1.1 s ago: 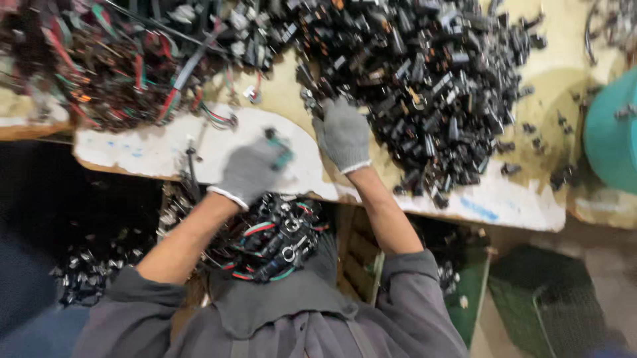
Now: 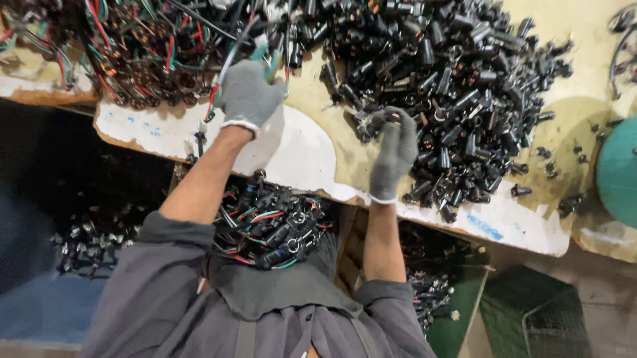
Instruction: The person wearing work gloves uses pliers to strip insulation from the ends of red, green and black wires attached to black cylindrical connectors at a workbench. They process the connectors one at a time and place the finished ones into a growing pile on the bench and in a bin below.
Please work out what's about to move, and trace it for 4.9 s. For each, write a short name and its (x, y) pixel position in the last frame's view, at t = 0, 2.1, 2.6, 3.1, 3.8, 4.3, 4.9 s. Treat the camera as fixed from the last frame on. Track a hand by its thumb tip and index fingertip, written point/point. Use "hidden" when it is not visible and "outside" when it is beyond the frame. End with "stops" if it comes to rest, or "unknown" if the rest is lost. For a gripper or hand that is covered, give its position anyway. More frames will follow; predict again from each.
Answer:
teal and yellow handled pliers: (266, 58) hidden hidden hidden (246, 158) (251, 143) (280, 188)
black cylindrical key switch: (392, 118) (320, 40) (356, 117) (385, 181) (327, 204) (313, 216) (320, 220)
black cable with colored wires: hidden hidden hidden hidden (258, 148) (259, 153) (302, 159)
bundle of black cables: (234, 25) hidden hidden hidden (280, 125) stops
right hand: (389, 120)/(384, 111) (289, 22)/(298, 34) (384, 153)/(377, 165) (369, 167)/(379, 174) (316, 198)/(332, 195) (305, 211)/(318, 201) (293, 247)/(310, 202)

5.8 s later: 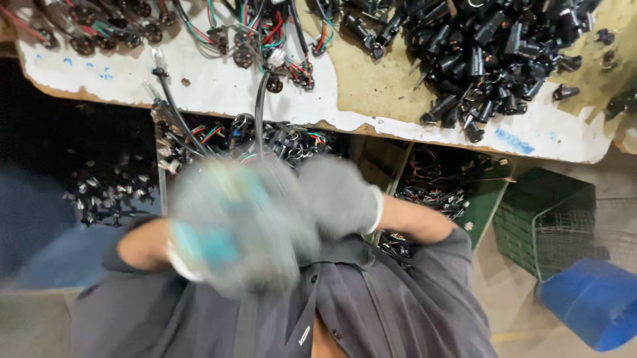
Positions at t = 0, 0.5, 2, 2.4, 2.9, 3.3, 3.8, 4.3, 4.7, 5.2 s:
teal and yellow handled pliers: (221, 211) (196, 38) (220, 56) (292, 20) (315, 86) (219, 82) (165, 56) (242, 115) (222, 190) (276, 62)
black cylindrical key switch: hidden hidden hidden hidden hidden hidden (301, 136) (293, 152) hidden hidden
black cable with colored wires: hidden hidden hidden hidden (290, 34) (267, 28) (230, 19) (281, 77) (251, 93) hidden
left hand: (285, 233)/(282, 219) (207, 55)/(187, 48) (239, 82)/(212, 77) (293, 32)/(279, 24) (316, 97)/(295, 88) (235, 106)/(217, 97) (241, 92)/(232, 84) (276, 142)/(273, 134) (248, 288)/(268, 264) (287, 79)/(264, 70)
right hand: (301, 195)/(309, 182) (302, 202)/(291, 195) (262, 196)/(253, 185) (264, 213)/(260, 205) (347, 65)/(361, 39) (338, 39)/(363, 8) (282, 139)/(301, 117) (272, 180)/(284, 140) (267, 177)/(274, 166) (282, 230)/(277, 201)

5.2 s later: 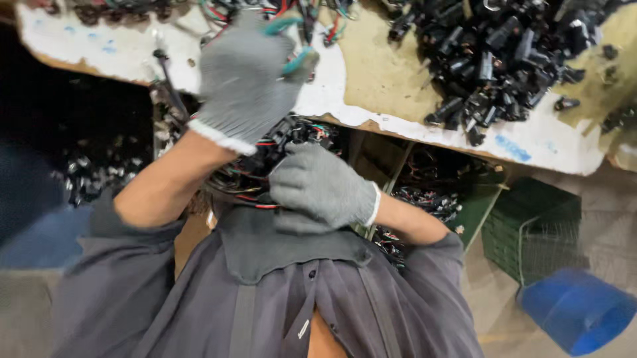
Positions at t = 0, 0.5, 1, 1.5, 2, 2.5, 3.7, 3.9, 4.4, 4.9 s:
teal and yellow handled pliers: (289, 48) (212, 68) (245, 87) (283, 85) (279, 70) (284, 59) (189, 5) (236, 46) (231, 11) (298, 74)
black cylindrical key switch: hidden hidden (425, 71) (358, 118) (348, 127) (352, 127) (456, 153) (393, 178) (391, 144) (491, 146)
black cable with colored wires: hidden hidden hidden hidden hidden hidden (383, 85) (371, 107) (393, 88) (506, 94)
black cable with colored wires: hidden hidden hidden hidden hidden hidden hidden hidden (304, 54) (302, 34)
left hand: (298, 67)/(275, 56) (243, 91)/(221, 91) (239, 99)/(253, 82) (268, 97)/(284, 89) (281, 84)/(279, 77) (293, 86)/(265, 77) (218, 25)/(199, 22) (264, 49)/(262, 30) (236, 18)/(232, 12) (312, 85)/(296, 84)
right hand: (283, 220)/(280, 189) (401, 29)/(397, 16) (399, 54)/(419, 44) (333, 107)/(352, 107) (326, 115)/(345, 109) (327, 116)/(348, 118) (404, 149)/(419, 146) (378, 173)/(382, 168) (396, 139)/(409, 136) (474, 121)/(485, 125)

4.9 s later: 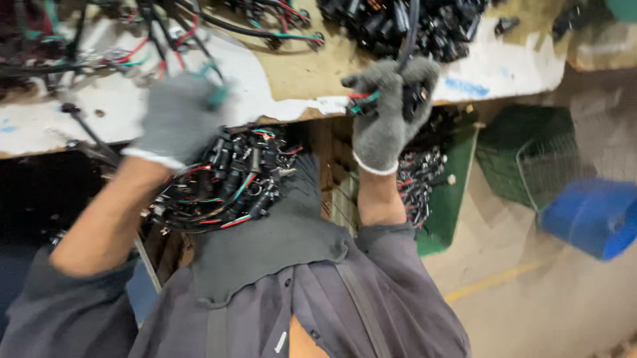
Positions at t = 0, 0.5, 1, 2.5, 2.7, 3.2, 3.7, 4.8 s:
teal and yellow handled pliers: (213, 86) (193, 104) (204, 106) (186, 94) (125, 72) (196, 116) (212, 229) (226, 96)
black cylindrical key switch: (415, 97) (399, 84) (374, 71) outside (381, 69) (273, 147) hidden hidden
black cable with colored wires: (410, 40) (390, 24) (329, 22) hidden hidden hidden hidden hidden
black cable with colored wires: (199, 45) (190, 55) (197, 57) (197, 57) (189, 42) (245, 80) (208, 112) hidden
left hand: (232, 93)/(217, 97) (183, 113)/(191, 100) (188, 116)/(197, 101) (201, 103)/(197, 96) (185, 104)/(184, 81) (249, 143)/(253, 121) (266, 264)/(273, 236) (221, 97)/(218, 90)
right hand: (390, 78)/(403, 78) (365, 66)/(384, 62) (338, 77)/(351, 46) outside (365, 55)/(383, 47) (250, 182)/(251, 115) (258, 186)/(245, 165) outside

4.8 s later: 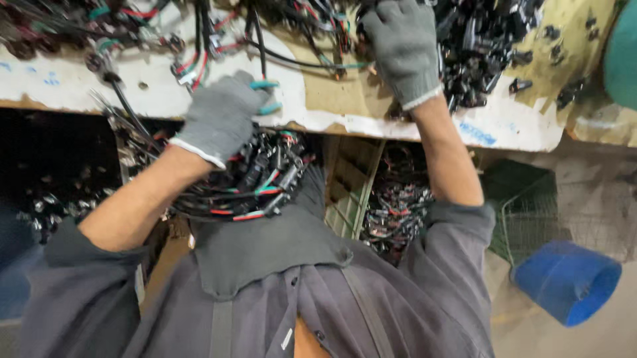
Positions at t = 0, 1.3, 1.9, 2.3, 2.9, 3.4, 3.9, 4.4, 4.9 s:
teal and yellow handled pliers: (265, 97) (220, 172) (214, 86) (209, 81) (159, 54) (245, 119) (283, 291) (195, 79) (184, 69)
black cylindrical key switch: hidden hidden hidden hidden (294, 131) (282, 148) hidden hidden hidden
black cable with colored wires: (261, 48) (218, 89) (207, 181) (207, 181) (207, 181) hidden hidden hidden hidden
black cable with colored wires: hidden hidden (205, 24) (211, 29) (208, 28) (258, 65) (212, 157) hidden hidden
left hand: (260, 97)/(258, 90) (275, 231)/(283, 210) (215, 92)/(207, 90) (209, 100)/(215, 84) (209, 85)/(206, 68) (254, 146)/(265, 121) (277, 278)/(293, 261) (209, 86)/(204, 78) (205, 85)/(198, 68)
right hand: (378, 34)/(376, 23) (260, 187)/(260, 149) (266, 71)/(272, 43) (278, 41)/(289, 24) (264, 131)/(285, 109) (258, 176)/(249, 126) (259, 208)/(253, 189) (346, 75)/(348, 53) (369, 29)/(385, 11)

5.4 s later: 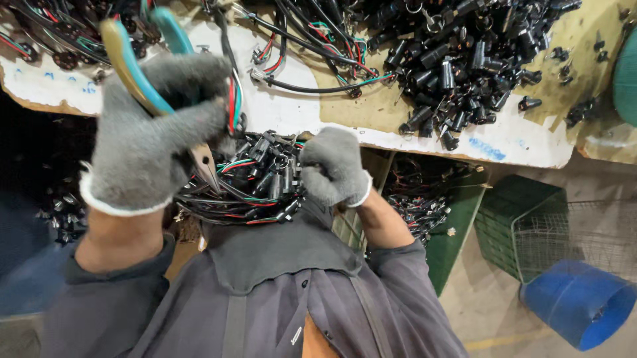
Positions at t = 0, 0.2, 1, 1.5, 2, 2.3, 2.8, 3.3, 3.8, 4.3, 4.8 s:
teal and yellow handled pliers: (159, 92) (237, 124) (131, 121) (294, 312) (227, 63) (222, 67) (271, 103) (211, 76) (220, 74) (218, 117) (118, 158)
black cylindrical key switch: (339, 128) (315, 159) hidden hidden hidden hidden hidden hidden hidden hidden hidden
black cylindrical key switch: hidden hidden hidden hidden hidden hidden hidden (379, 76) (351, 110) (305, 148) hidden
black cable with colored wires: (228, 55) (279, 103) (278, 104) (228, 149) hidden hidden hidden hidden hidden hidden hidden
black cable with colored wires: hidden hidden hidden hidden hidden hidden hidden hidden (233, 36) (261, 71) (279, 90)
left hand: (223, 117)/(223, 81) (281, 146)/(284, 122) (251, 179)/(247, 164) (307, 319)/(319, 285) (246, 92)/(227, 95) (257, 97)/(245, 86) (278, 112)/(258, 108) (233, 97)/(236, 88) (238, 97)/(225, 81) (259, 135)/(261, 105) (248, 209)/(254, 184)
right hand: (308, 169)/(309, 164) (306, 177)/(315, 148) (281, 180)/(287, 159) (285, 212)/(287, 197) (323, 84)/(326, 80) (307, 32)/(314, 31) (431, 80)/(429, 69) (377, 85)/(387, 66) (353, 116)/(333, 110) (278, 172)/(295, 131) (272, 184)/(289, 159)

